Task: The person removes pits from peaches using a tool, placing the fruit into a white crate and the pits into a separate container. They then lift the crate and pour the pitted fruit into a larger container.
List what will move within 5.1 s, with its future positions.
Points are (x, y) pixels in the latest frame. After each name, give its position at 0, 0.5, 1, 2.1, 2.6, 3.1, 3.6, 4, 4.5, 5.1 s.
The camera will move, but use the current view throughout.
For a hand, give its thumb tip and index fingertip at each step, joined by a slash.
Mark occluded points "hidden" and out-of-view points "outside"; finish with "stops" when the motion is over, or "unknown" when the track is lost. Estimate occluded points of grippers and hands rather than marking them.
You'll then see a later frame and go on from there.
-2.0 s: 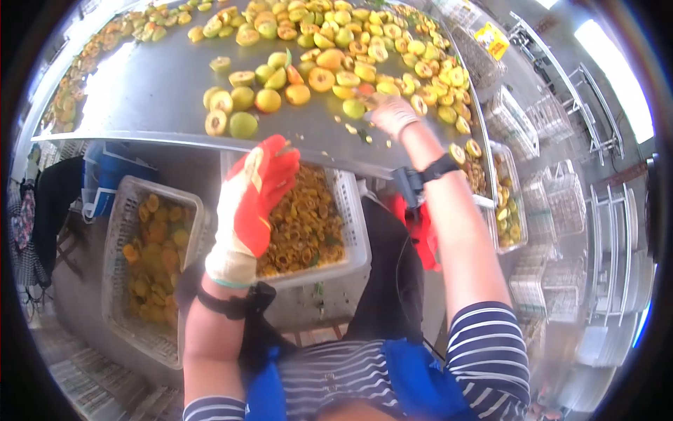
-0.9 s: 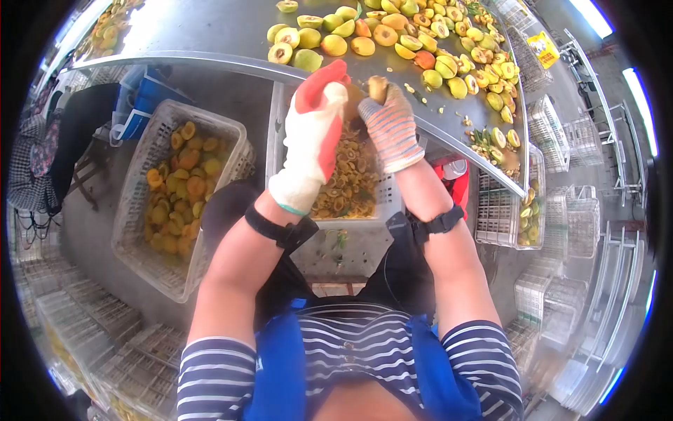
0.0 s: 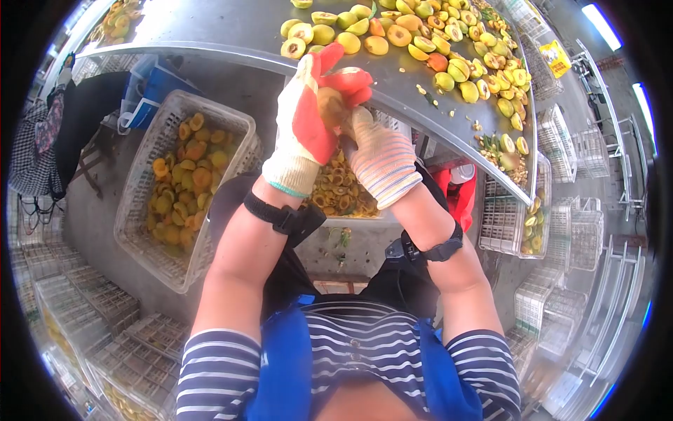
peach half: (330, 105) (333, 108) (345, 112) (271, 98) hidden hidden hidden hidden hidden hidden
wooden-handled pitting tool: (343, 121) (338, 123) (343, 132) (416, 132) hidden hidden hidden (399, 108) (414, 106) (414, 106)
left hand: (350, 89)/(343, 53) (315, 59)/(347, 61) (345, 62)/(369, 67) (267, 38)/(291, 40) (201, 218)/(197, 211) (204, 243)/(201, 236) (198, 257)/(196, 253) (202, 268)/(198, 262) (207, 223)/(200, 220) (418, 70)/(410, 61)
right hand: (345, 138)/(355, 117) (339, 144)/(350, 121) (327, 144)/(329, 117) (415, 144)/(421, 130) (427, 141)/(438, 125) (417, 126)/(420, 112) (391, 109)/(387, 101) (390, 118)/(385, 96) (390, 112)/(389, 102) (525, 159)/(530, 165)

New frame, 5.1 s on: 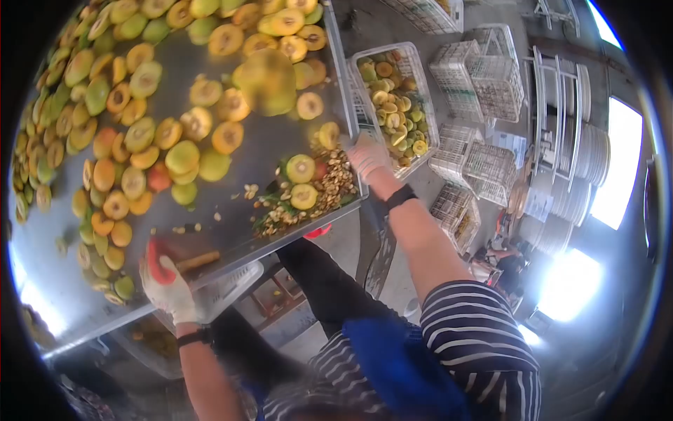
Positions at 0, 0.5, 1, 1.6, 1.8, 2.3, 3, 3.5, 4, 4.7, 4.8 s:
white crate of green-yellow peach halves: (391, 107) (391, 107) (391, 107) (373, 119) (373, 125) (415, 93) (359, 59) (329, 36) (286, 22) (265, 18) (262, 14)
left hand: (163, 260)/(151, 248) (165, 257)/(151, 250) (235, 228)/(215, 214) (366, 172)/(356, 161) (403, 168)/(390, 165) (408, 172)/(395, 180) (299, 216)/(273, 219) (283, 195)/(263, 207) (213, 303)/(173, 273) (94, 288)/(92, 251) (97, 296)/(95, 249)
right hand: (344, 142)/(358, 135) (340, 139)/(354, 141) (345, 137)/(352, 140) (424, 150)/(424, 149) (429, 146)/(427, 147) (465, 162)/(463, 160) (471, 186)/(462, 172) (432, 108)/(411, 107) (414, 142)/(391, 132) (426, 91)/(437, 93) (438, 79)/(452, 83)

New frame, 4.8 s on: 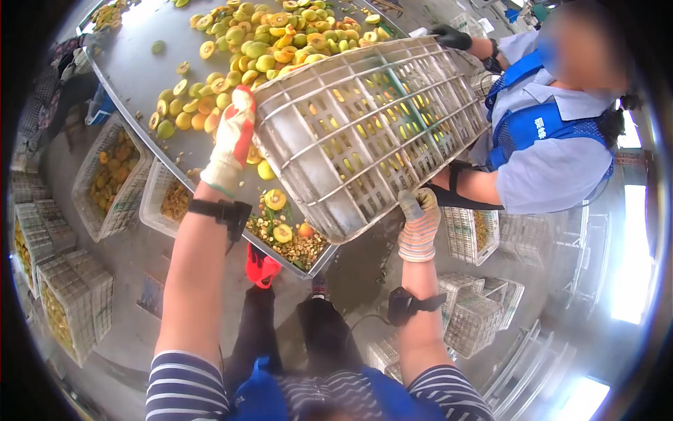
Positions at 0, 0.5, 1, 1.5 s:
white crate of green-yellow peach halves: (368, 132) (364, 133) (349, 88) (335, 139)
left hand: (243, 96)/(254, 96) (210, 75)/(230, 80) (176, 92)/(194, 82) (186, 101)/(203, 94)
right hand: (399, 196)/(405, 203) (405, 180)/(413, 193) (396, 112)/(411, 126) (342, 109)/(355, 121)

